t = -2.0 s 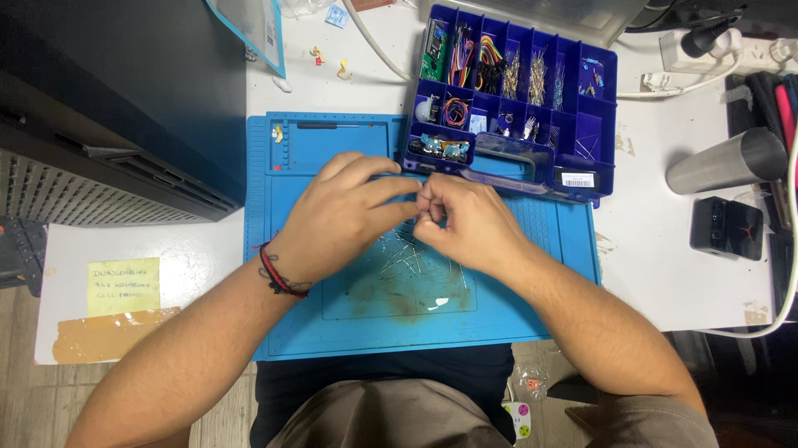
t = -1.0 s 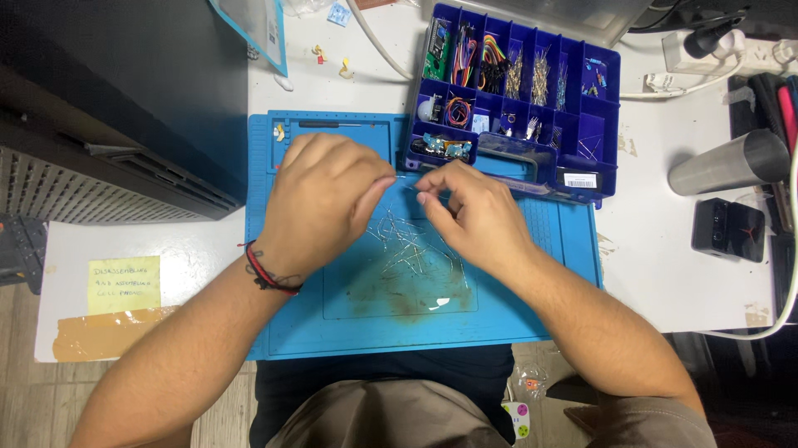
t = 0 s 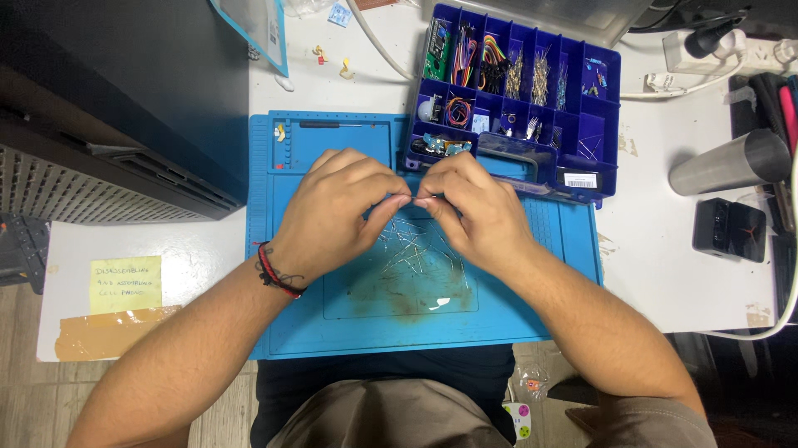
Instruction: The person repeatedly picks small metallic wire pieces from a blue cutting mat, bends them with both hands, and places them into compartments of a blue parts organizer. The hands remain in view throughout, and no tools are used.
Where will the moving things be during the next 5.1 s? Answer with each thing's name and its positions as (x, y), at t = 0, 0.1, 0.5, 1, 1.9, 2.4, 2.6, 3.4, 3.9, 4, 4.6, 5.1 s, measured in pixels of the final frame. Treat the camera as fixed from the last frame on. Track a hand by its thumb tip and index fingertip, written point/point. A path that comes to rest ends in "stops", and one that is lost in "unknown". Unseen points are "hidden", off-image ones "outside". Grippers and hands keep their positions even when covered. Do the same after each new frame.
bunch of blue resistors: (413, 198) (412, 198) (411, 194) (412, 189) (399, 169) (402, 173) (401, 174) (407, 193) (398, 174) (399, 175) (401, 181) (407, 190)
left hand: (399, 198)/(407, 192) (401, 200)/(406, 194) (398, 198)/(413, 179) (397, 199)/(410, 185) (385, 175)/(394, 167) (389, 177)/(396, 171) (386, 178)/(394, 171) (396, 194)/(402, 188) (385, 179)/(391, 170) (386, 181)/(392, 170) (390, 185)/(395, 179) (392, 191)/(399, 184)
right hand: (422, 194)/(421, 196) (420, 196)/(423, 196) (418, 188)/(417, 191) (423, 185)/(422, 186) (409, 208)/(405, 209) (410, 208)/(411, 218) (401, 214)/(412, 215) (414, 191)/(415, 190) (414, 224)/(421, 226) (417, 221)/(425, 230) (412, 217)/(418, 213) (420, 204)/(425, 184)

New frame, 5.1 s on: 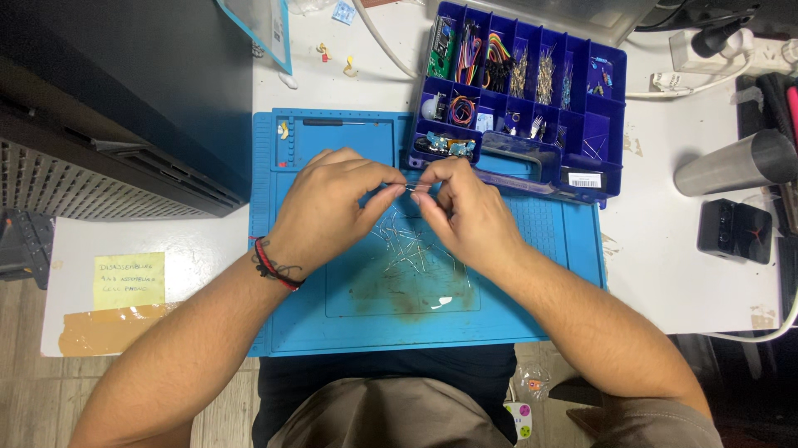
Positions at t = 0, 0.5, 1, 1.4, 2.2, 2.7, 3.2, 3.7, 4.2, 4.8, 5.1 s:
bunch of blue resistors: (410, 188) (411, 190) (412, 188) (411, 191) (549, 87) (571, 83) stops
left hand: (396, 188)/(403, 181) (399, 194)/(404, 189) (399, 192)/(407, 181) (398, 192)/(404, 186) (389, 181)/(389, 164) (389, 198)/(384, 192) (373, 212)/(379, 208) (391, 241)/(402, 207) (396, 246)/(393, 230) (414, 226)/(415, 206) (409, 214)/(403, 211)
right hand: (423, 202)/(429, 182) (419, 192)/(429, 175) (422, 184)/(420, 180) (420, 188)/(418, 186) (544, 95)/(553, 110) (560, 77)/(579, 90) (480, 150)/(482, 152) (455, 252)/(458, 238) (451, 243)/(461, 245) (433, 224)/(443, 224) (425, 220)/(432, 218)

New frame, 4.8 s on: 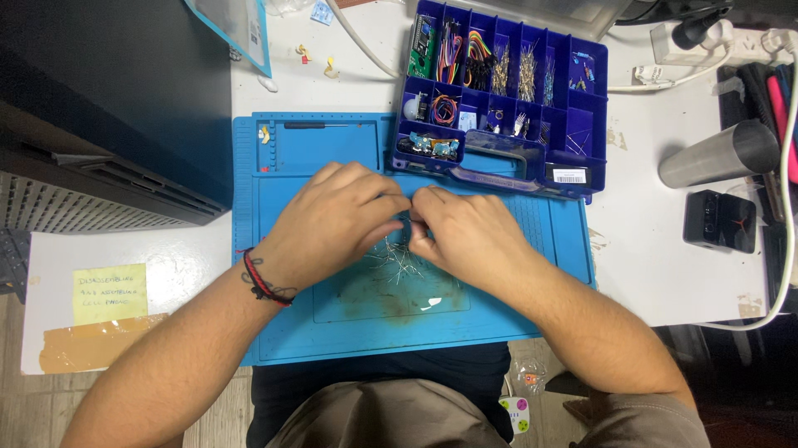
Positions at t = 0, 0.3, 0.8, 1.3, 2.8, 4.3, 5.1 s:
bunch of beige resistors: (408, 217) (401, 216) (398, 190) (400, 187) (394, 194) (395, 197) (407, 207)
left hand: (399, 228)/(400, 208) (394, 217)/(387, 214) (385, 195)/(389, 191) (385, 191)/(393, 186) (381, 198)/(390, 194) (382, 204)/(385, 200) (396, 211)/(403, 207)
right hand: (418, 225)/(429, 225) (410, 221)/(417, 220) (413, 189)/(404, 192) (404, 193)/(408, 181) (405, 191)/(407, 196) (464, 254)/(478, 260) (414, 214)/(402, 173)

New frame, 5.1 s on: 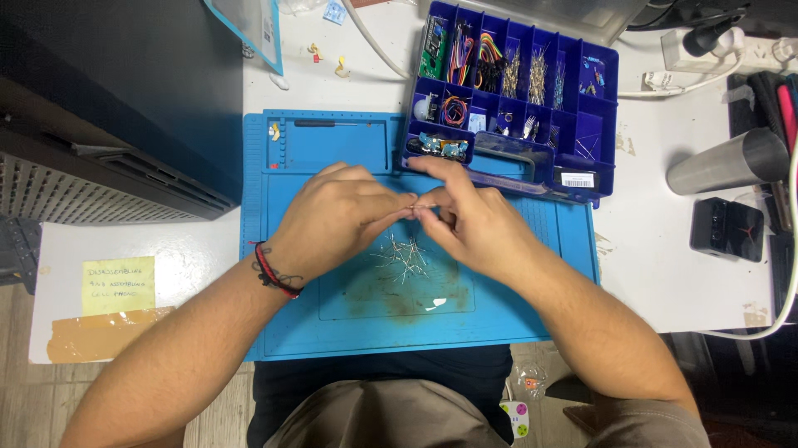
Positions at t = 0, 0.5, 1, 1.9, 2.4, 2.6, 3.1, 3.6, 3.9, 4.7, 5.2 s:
bunch of beige resistors: (415, 207) (396, 181) (388, 166) (401, 182) (397, 200) (395, 200) (387, 169) (392, 176) (394, 177) (395, 191) (401, 197)
left hand: (404, 210)/(412, 207) (385, 184)/(390, 177) (376, 171)/(383, 169) (395, 185)/(405, 184) (392, 210)/(406, 208) (388, 211)/(402, 208) (373, 176)/(386, 175) (379, 183)/(393, 178) (385, 183)/(400, 179) (389, 192)/(398, 190) (392, 204)/(406, 202)
right hand: (422, 214)/(412, 173) (422, 207)/(417, 187) (408, 212)/(416, 217) (410, 191)/(429, 171) (399, 196)/(399, 193) (401, 198)/(399, 200) (396, 272)/(404, 243) (394, 258)/(402, 257) (401, 232)/(404, 221) (405, 212)/(416, 192) (407, 197)/(404, 198)

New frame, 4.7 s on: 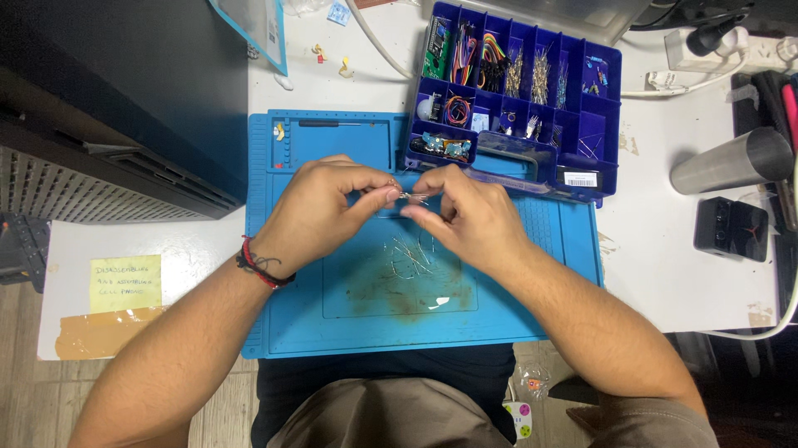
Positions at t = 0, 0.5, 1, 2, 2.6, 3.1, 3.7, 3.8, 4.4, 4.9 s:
single blue resistor: hidden hidden hidden hidden hidden hidden hidden hidden (417, 192) (452, 167)
left hand: (393, 192)/(402, 189) (397, 203)/(410, 202) (392, 202)/(404, 201) (391, 190)/(403, 188) (392, 190)/(407, 187) (391, 192)/(404, 184) (393, 201)/(405, 200) (393, 203)/(406, 206) (396, 209)/(404, 216) (389, 187)/(400, 189)
right hand: (409, 211)/(420, 191) (411, 196)/(408, 197) (412, 192)/(409, 193) (427, 184)/(430, 180) (422, 185)/(425, 184) (434, 179)/(446, 169) (434, 183)/(435, 187) (432, 184)/(434, 187) (432, 180)/(431, 185) (464, 152)/(462, 163)

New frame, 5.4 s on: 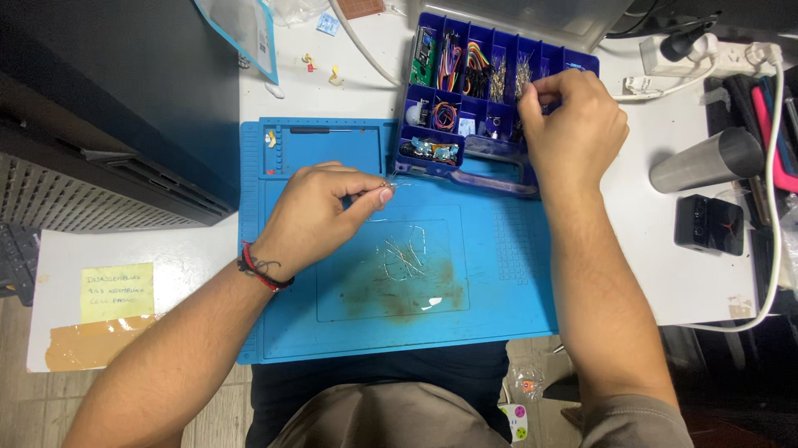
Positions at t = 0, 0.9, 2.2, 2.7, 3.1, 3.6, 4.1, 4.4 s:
bunch of beige resistors: (390, 184) (392, 182) (397, 184) (402, 194) (405, 199) (401, 197) (378, 161) (378, 164)
left hand: (386, 193)/(392, 198) (390, 186)/(398, 185) (391, 190)/(402, 184) (394, 197)/(410, 193) (393, 205)/(408, 201) (390, 202)/(408, 198) (369, 171)/(385, 165) (370, 167)/(384, 167)
right hand: (531, 88)/(538, 95) (401, 193)/(403, 191) (419, 191)/(429, 166) (408, 201)/(415, 190) (410, 196)/(410, 198) (406, 194)/(406, 197) (403, 202)/(399, 205) (405, 221)/(403, 224)

